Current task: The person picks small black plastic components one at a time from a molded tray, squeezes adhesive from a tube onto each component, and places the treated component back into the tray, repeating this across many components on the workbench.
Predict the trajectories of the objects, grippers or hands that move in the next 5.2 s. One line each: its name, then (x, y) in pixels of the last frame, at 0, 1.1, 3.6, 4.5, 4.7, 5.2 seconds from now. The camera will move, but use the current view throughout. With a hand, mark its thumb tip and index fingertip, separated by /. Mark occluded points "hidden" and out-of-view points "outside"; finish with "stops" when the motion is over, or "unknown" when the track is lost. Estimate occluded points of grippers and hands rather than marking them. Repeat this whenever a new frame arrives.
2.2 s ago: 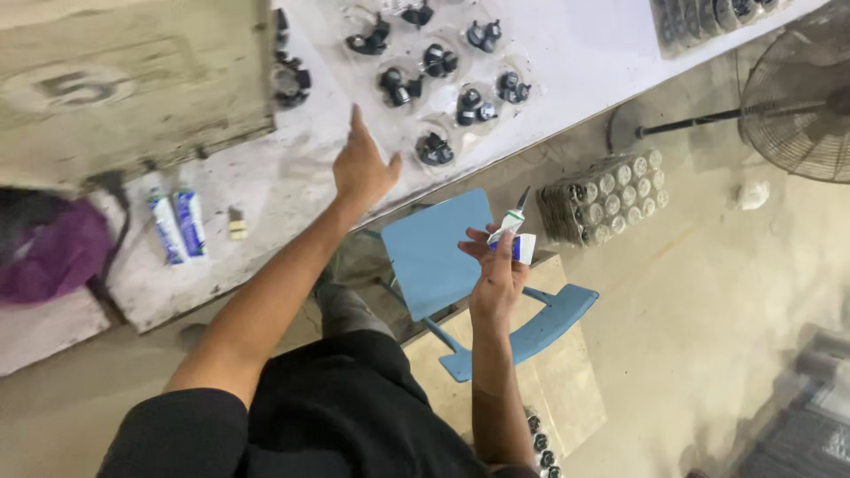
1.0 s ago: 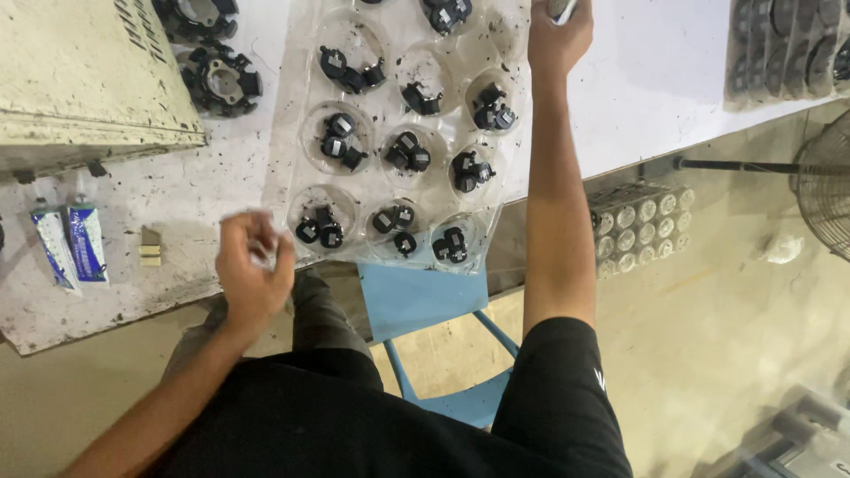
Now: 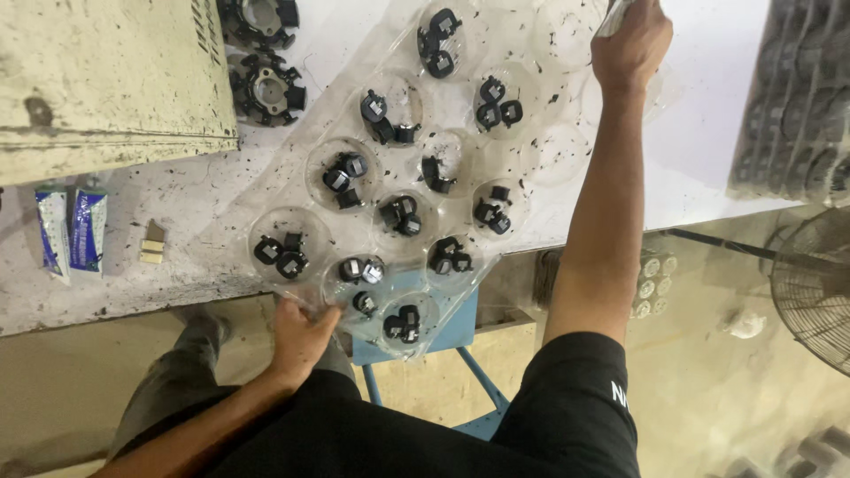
clear molded tray of black components: (441, 162) outside hidden hidden hidden hidden
left hand: (340, 307)/(329, 299) outside unknown

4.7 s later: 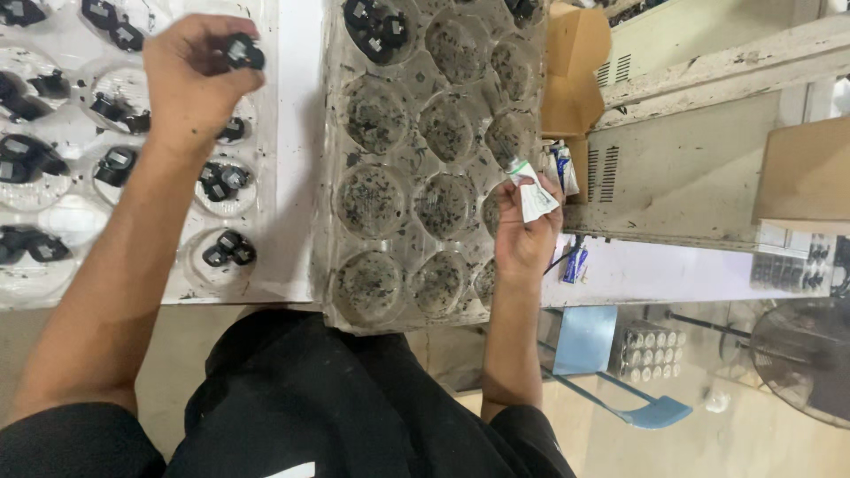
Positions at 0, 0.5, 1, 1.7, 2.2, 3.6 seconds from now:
white and blue adhesive tube: (531, 193) (562, 223) (595, 262) (573, 232) (566, 230) (562, 224)
small black plastic component: (242, 53) (463, 171) (529, 192) (512, 174) (505, 172) (501, 194)
left hand: (263, 72)/(252, 32) (466, 198)/(463, 152) (530, 211)/(538, 170) (514, 198)/(521, 155) (507, 196)/(514, 150) (499, 203)/(506, 180)
right hand: (527, 193)/(538, 180) (552, 213)/(572, 205) (581, 248)/(606, 251) (554, 218)/(584, 220) (547, 217)/(577, 219) (541, 213)/(567, 211)

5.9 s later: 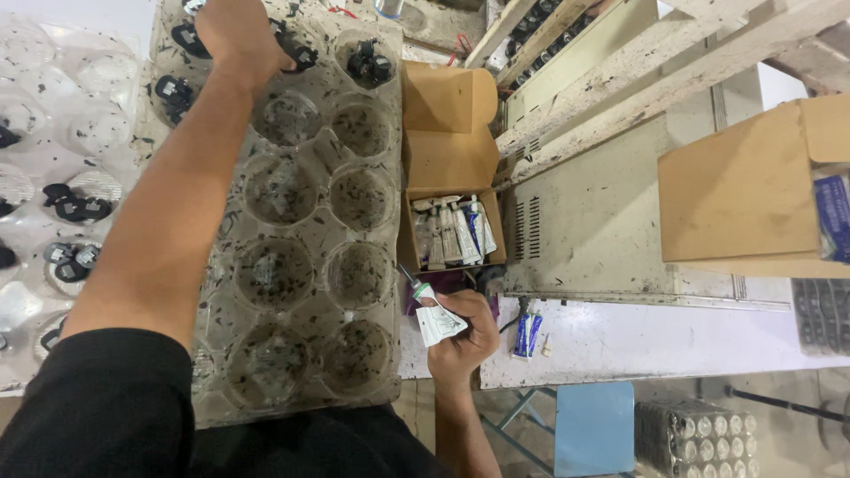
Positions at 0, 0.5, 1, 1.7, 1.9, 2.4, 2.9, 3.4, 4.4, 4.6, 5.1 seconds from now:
white and blue adhesive tube: (434, 313) (453, 333) (432, 349) (180, 329) (132, 330) (79, 330) (86, 328) (151, 299) (208, 233) (201, 248) (179, 250)
small black plastic component: hidden hidden (341, 27) (109, 227) (69, 231) (75, 231) (85, 228) (95, 238) (105, 237) (106, 242) (109, 243)
left hand: (304, 59)/(249, 19) (379, 54)/(392, 34) (363, 43)/(346, 15) (124, 258)/(107, 202) (82, 262)/(56, 198) (85, 263)/(74, 201) (93, 262)/(86, 201) (82, 261)/(107, 211) (80, 253)/(119, 215) (85, 255)/(119, 221) (86, 255)/(124, 222)
right hand: (423, 301)/(441, 299) (450, 323)/(466, 326) (436, 337)/(451, 353) (178, 311)/(203, 337) (128, 308)/(153, 342) (84, 304)/(96, 344) (86, 300)/(96, 350) (140, 282)/(167, 274) (209, 240)/(225, 218) (202, 249)/(216, 242) (180, 252)/(199, 239)

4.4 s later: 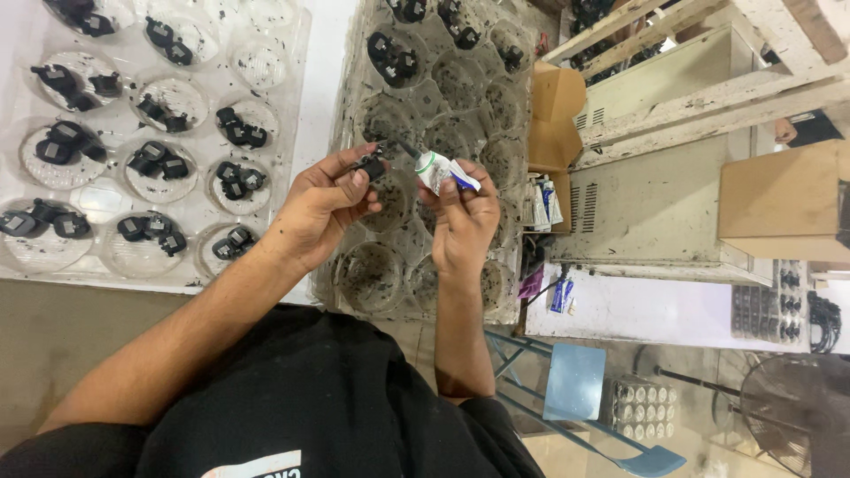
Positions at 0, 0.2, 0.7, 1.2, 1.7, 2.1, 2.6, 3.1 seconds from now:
white and blue adhesive tube: (444, 174) (445, 185) (440, 183) (438, 197) (442, 190) (433, 201) (422, 218) (427, 226)
small black plastic component: (371, 166) (367, 170) (368, 171) (367, 172) (370, 175) (371, 172) (377, 175) (380, 181)
left hand: (362, 176)/(374, 150) (360, 178)/(370, 155) (361, 178)/(372, 156) (358, 174)/(375, 167) (359, 175)/(379, 172) (361, 172)/(380, 175) (365, 174)/(387, 184) (367, 177)/(394, 176)
right hand: (448, 179)/(457, 165) (448, 186)/(455, 182) (443, 185)/(457, 177) (437, 200)/(453, 193) (442, 190)/(455, 183) (429, 190)/(443, 184) (416, 207)/(432, 208) (418, 213)/(436, 214)

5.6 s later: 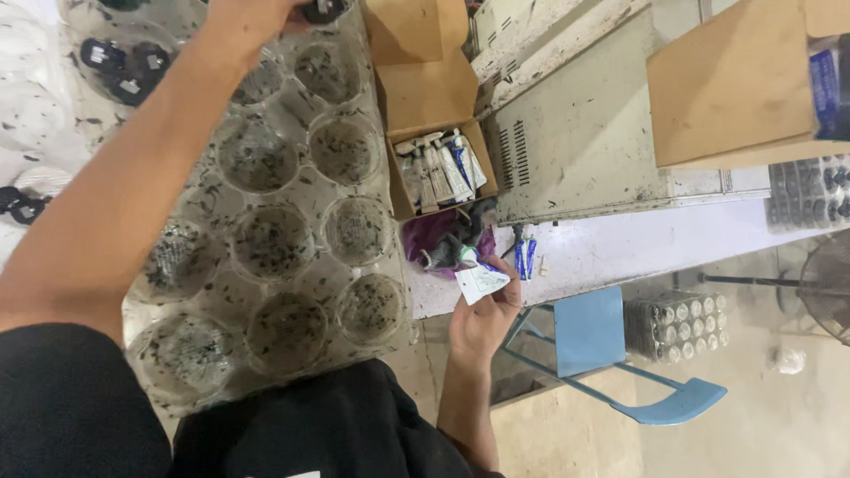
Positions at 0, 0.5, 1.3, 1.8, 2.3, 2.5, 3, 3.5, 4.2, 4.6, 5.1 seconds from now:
white and blue adhesive tube: (477, 275) (371, 268) (279, 218) (281, 209) (300, 208) (271, 217) (204, 370) (182, 409) (191, 419) (263, 358) (249, 346)
small black plastic component: hidden (175, 215) (155, 243) (154, 254) (160, 264) (157, 267) (159, 297) (158, 341) (177, 336) (166, 325) (147, 311)
left hand: outside (210, 214)/(216, 184) (180, 263)/(160, 210) (147, 275)/(153, 230) (145, 283)/(165, 245) (138, 283)/(167, 249) (130, 315)/(179, 281) (116, 362)/(186, 334) (141, 353)/(204, 322) (138, 347)/(193, 302) (167, 327)/(131, 289)
right hand: (478, 276)/(491, 257) (363, 260)/(378, 244) (277, 222)/(287, 203) (270, 218)/(281, 187) (289, 208)/(305, 179) (288, 224)/(305, 182) (178, 364)/(224, 339) (152, 403)/(208, 386) (168, 409)/(219, 399) (249, 349)/(278, 325) (235, 341)/(271, 335)

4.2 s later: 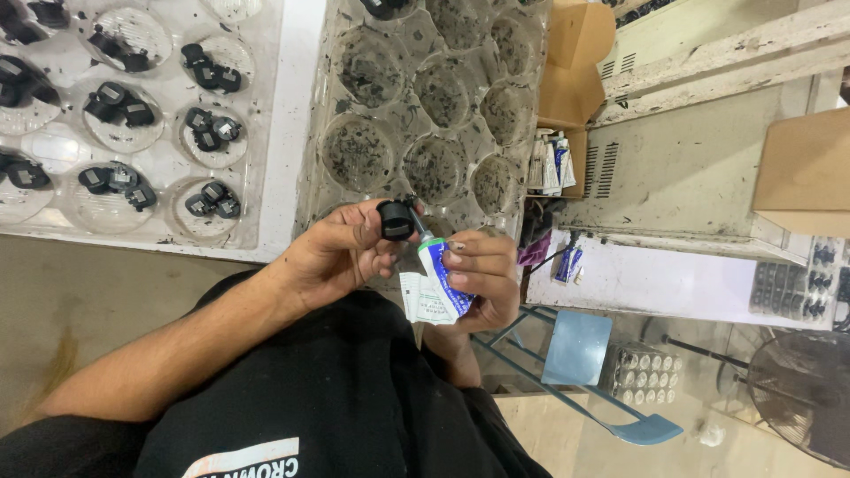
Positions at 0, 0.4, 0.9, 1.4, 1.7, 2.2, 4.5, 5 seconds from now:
white and blue adhesive tube: (437, 279) (479, 254) (460, 243) (428, 254) (421, 253) (419, 248) (583, 259) (539, 207)
small black plastic component: (394, 219) (388, 208) (382, 191) (374, 183) (372, 182) (372, 176) hidden hidden
left hand: (375, 221)/(408, 216) (374, 216)/(403, 197) (386, 210)/(384, 168) (375, 201)/(382, 158) (371, 201)/(378, 159) (373, 195)/(373, 154) (519, 59)/(532, 25) (455, 94)/(453, 45)
right hand: (428, 265)/(457, 271) (471, 243)/(498, 232) (451, 235)/(479, 240) (417, 238)/(448, 268) (410, 234)/(442, 264) (405, 232)/(440, 260) (580, 255)/(591, 253) (534, 197)/(557, 211)

